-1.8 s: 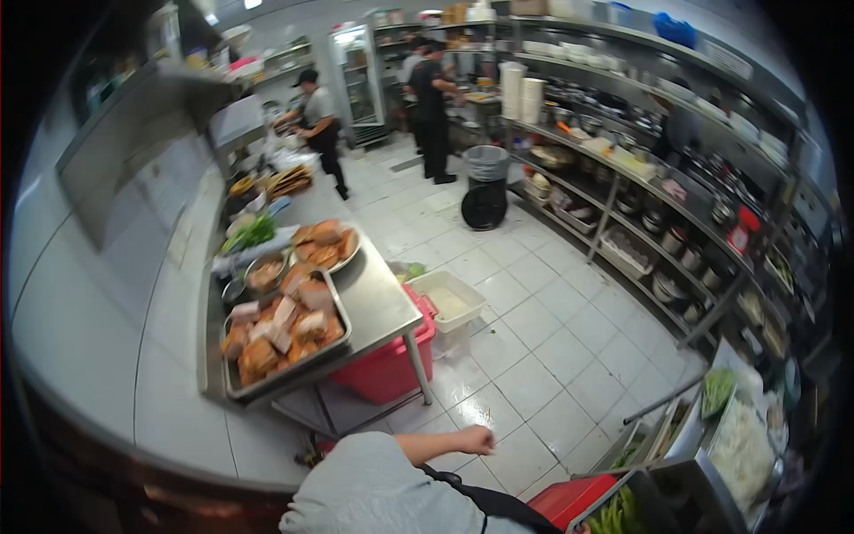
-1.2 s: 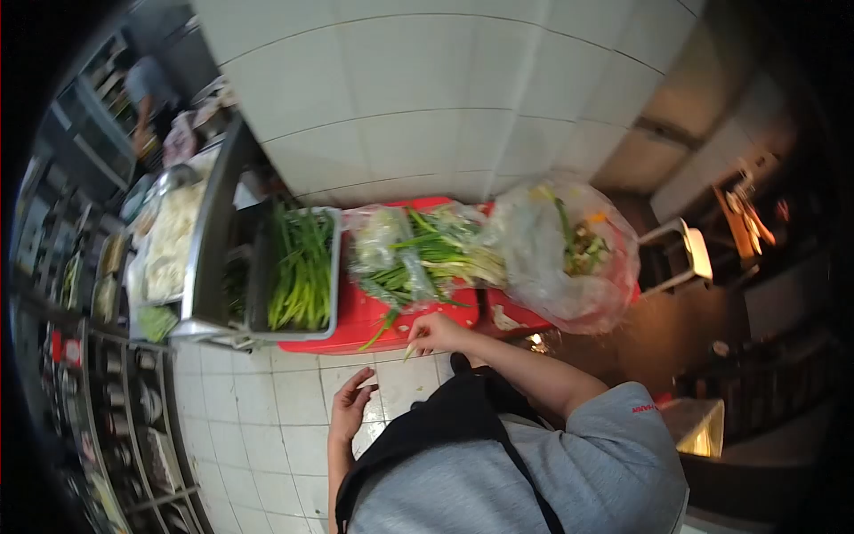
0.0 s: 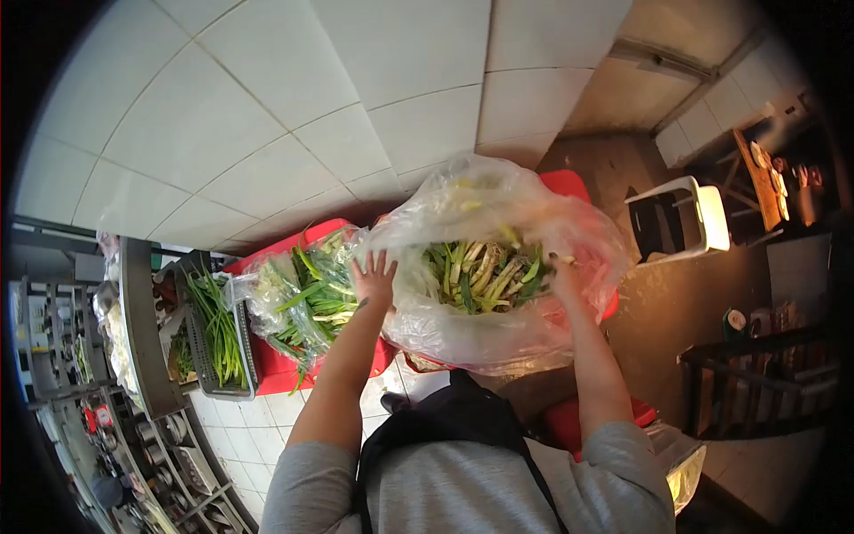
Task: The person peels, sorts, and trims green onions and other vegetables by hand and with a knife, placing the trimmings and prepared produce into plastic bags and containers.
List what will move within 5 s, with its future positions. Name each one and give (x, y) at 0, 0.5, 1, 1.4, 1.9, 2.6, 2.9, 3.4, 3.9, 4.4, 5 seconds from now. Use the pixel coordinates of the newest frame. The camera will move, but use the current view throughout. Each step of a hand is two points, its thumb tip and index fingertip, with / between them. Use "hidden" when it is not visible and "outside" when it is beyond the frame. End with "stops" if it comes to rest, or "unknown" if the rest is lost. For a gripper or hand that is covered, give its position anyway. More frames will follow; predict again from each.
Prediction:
yellow-handled knife: (510, 229) (510, 229) (510, 229) (510, 229) (510, 229) (510, 229) (510, 229) (510, 229) (523, 218) (498, 253) (388, 388)
large clear plastic bag of trimmings: (494, 267) (471, 278) (486, 264) (486, 264) (486, 264) (495, 274) (492, 272) (503, 258) stops
single green onion: hidden (302, 298) (302, 298) (302, 298) (302, 298) (302, 298) (302, 298) (302, 298) (302, 298) (303, 300) (274, 310)
left hand: (394, 314)/(399, 263) (434, 386)/(442, 366) (314, 343)/(318, 335) (321, 331)/(322, 326) (325, 322)/(330, 304) (327, 310)/(332, 291) (428, 271)/(446, 254) (400, 205)/(409, 165) (356, 321)/(358, 304) (325, 310)/(327, 301) (370, 265)/(381, 262)
right hand: (552, 270)/(551, 257) (407, 320)/(395, 301) (394, 320)/(399, 301) (331, 334)/(329, 324) (459, 269)/(471, 255) (524, 271)/(518, 263) (561, 222)/(558, 205) (547, 198)/(540, 193) (547, 220)/(543, 207) (547, 278)/(550, 268) (413, 424)/(420, 410)

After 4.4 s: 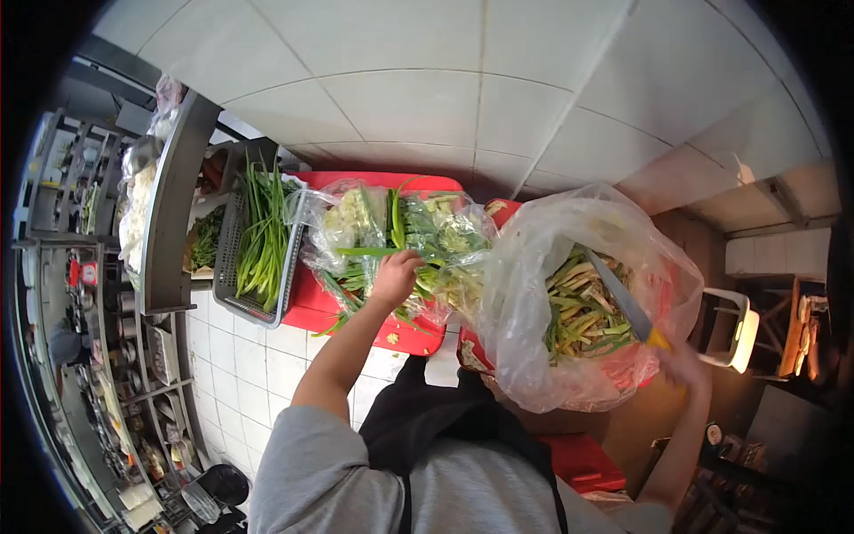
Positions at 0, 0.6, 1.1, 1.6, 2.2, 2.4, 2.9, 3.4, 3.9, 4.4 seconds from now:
yellow-handled knife: (632, 312) (467, 391) (479, 378) (563, 342) (653, 350) (644, 339) (613, 328) (629, 363) (650, 423) (650, 423)
single green onion: (394, 254) (356, 250) (390, 249) (408, 230) (630, 308) (637, 304) (674, 346) (649, 345) (729, 428) (719, 437)
left hand: (416, 275)/(422, 267) (505, 259)/(512, 259) (409, 272)/(414, 266) (441, 241)/(456, 228) (627, 296)/(629, 276) (633, 292)/(628, 278) (665, 324)/(654, 314) (656, 247)/(657, 230) (705, 326)/(749, 275) (707, 381)/(708, 360)
right hand: (656, 352)/(656, 342) (488, 439)/(494, 425) (478, 411)/(485, 404) (535, 417)/(537, 399) (621, 406)/(636, 392) (621, 398)/(635, 385) (604, 352)/(615, 349) (640, 285)/(651, 242) (682, 361)/(677, 347) (699, 384)/(694, 373)

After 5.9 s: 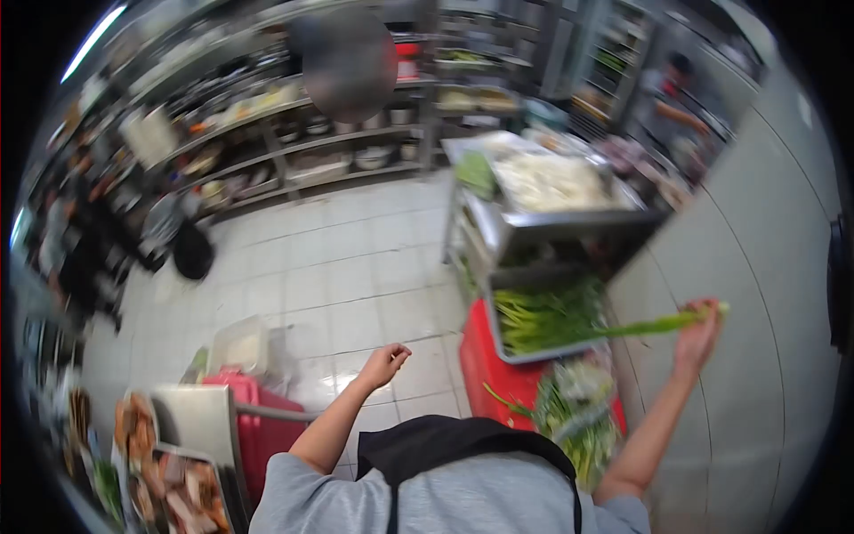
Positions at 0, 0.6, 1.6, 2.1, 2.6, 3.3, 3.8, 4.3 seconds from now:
left hand: (411, 357)/(413, 357) (329, 423)/(328, 416) (282, 392)/(266, 382) (249, 331)/(239, 319) (240, 356)/(228, 359) (91, 301)/(81, 327) (74, 296)/(60, 313) (70, 298)/(57, 320)
right hand: (712, 308)/(706, 303) (459, 326)/(457, 319) (319, 322)/(319, 319) (292, 282)/(295, 280) (252, 258)/(255, 258) (250, 210)/(254, 212) (240, 205)/(242, 207) (244, 209)/(246, 209)

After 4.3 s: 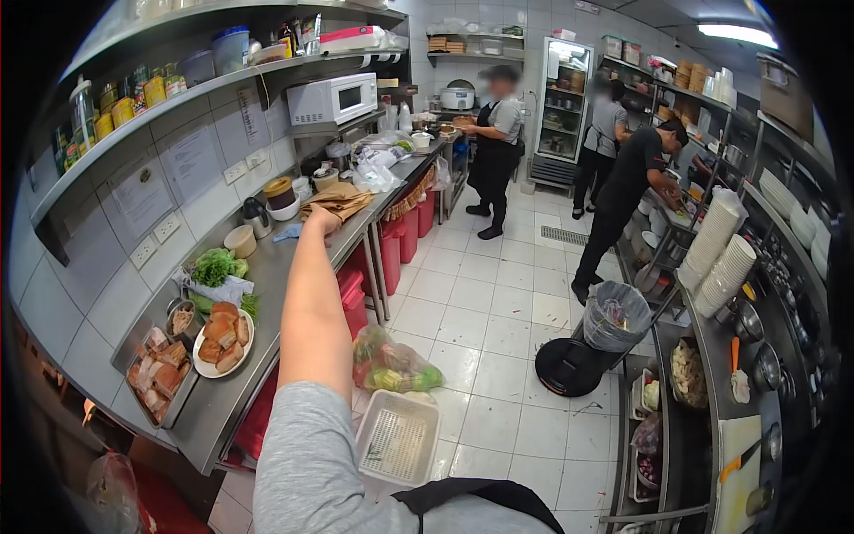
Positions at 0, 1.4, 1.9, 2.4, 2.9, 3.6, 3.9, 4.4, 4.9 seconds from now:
left hand: (338, 225)/(310, 204) outside outside outside outside outside outside unknown
right hand: (543, 513)/(548, 511) (449, 498)/(449, 495) outside/(383, 532) (311, 512)/(312, 508) (183, 508)/(184, 505) (129, 516)/(131, 517) outside outside outside

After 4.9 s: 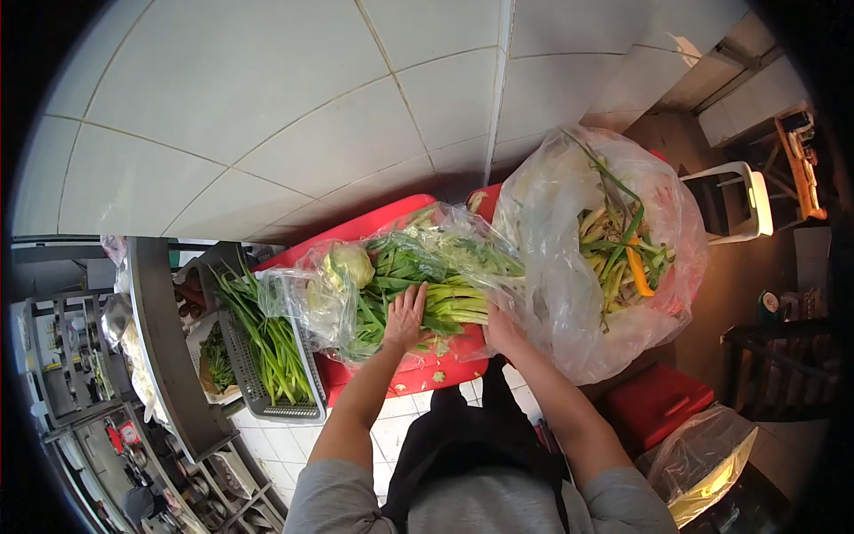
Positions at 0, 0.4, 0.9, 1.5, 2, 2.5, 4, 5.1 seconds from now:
yellow-handled knife: (631, 254) (631, 254) (631, 254) (627, 245) (630, 261) (581, 308) (423, 335) (425, 335)
bunch of green onions: (427, 307) (423, 323) (444, 316) (442, 326) (436, 335) (405, 323) (411, 334) (378, 341)
left hand: (430, 333)/(422, 285) (431, 344)/(425, 305) (444, 330)/(449, 291) (444, 339)/(440, 310) (431, 345)/(428, 333) (397, 351)/(392, 320) (411, 349)/(401, 332) (390, 353)/(379, 336)
right hand: (492, 322)/(491, 294) (487, 329)/(483, 297) (510, 342)/(530, 304) (628, 263)/(636, 250) (641, 283)/(636, 280) (546, 380)/(547, 366) (432, 372)/(448, 371) (444, 374)/(461, 367)

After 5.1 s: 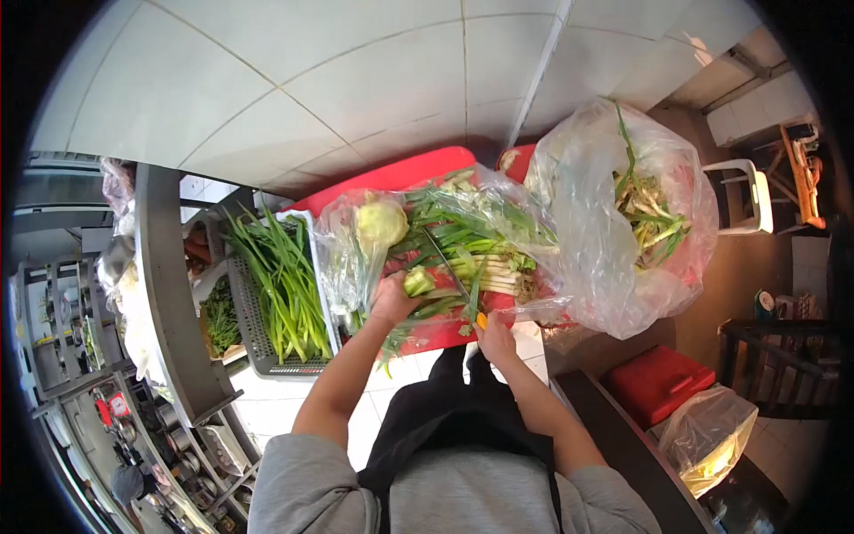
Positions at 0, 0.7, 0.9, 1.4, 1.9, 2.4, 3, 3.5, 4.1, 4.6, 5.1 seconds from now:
bunch of green onions: (404, 291) (214, 243) (327, 207) (679, 206) (619, 268) (619, 262) (626, 260) (690, 222) (746, 179) (755, 130) (774, 135)
left hand: (422, 299)/(411, 281) (127, 232)/(135, 182) (174, 147)/(187, 115) (633, 110)/(630, 114) (558, 207)/(578, 210) (567, 212)/(578, 206) (590, 206)/(597, 199) (706, 122)/(682, 117) unknown
right hand: (475, 326)/(491, 319) (501, 270)/(505, 253) (618, 234)/(617, 228) (709, 213)/(706, 191) (644, 253)/(641, 251) (620, 211)/(618, 205) (645, 176)/(638, 167) (711, 183)/(701, 107) (781, 107)/(761, 90) (769, 72)/(763, 67) unknown

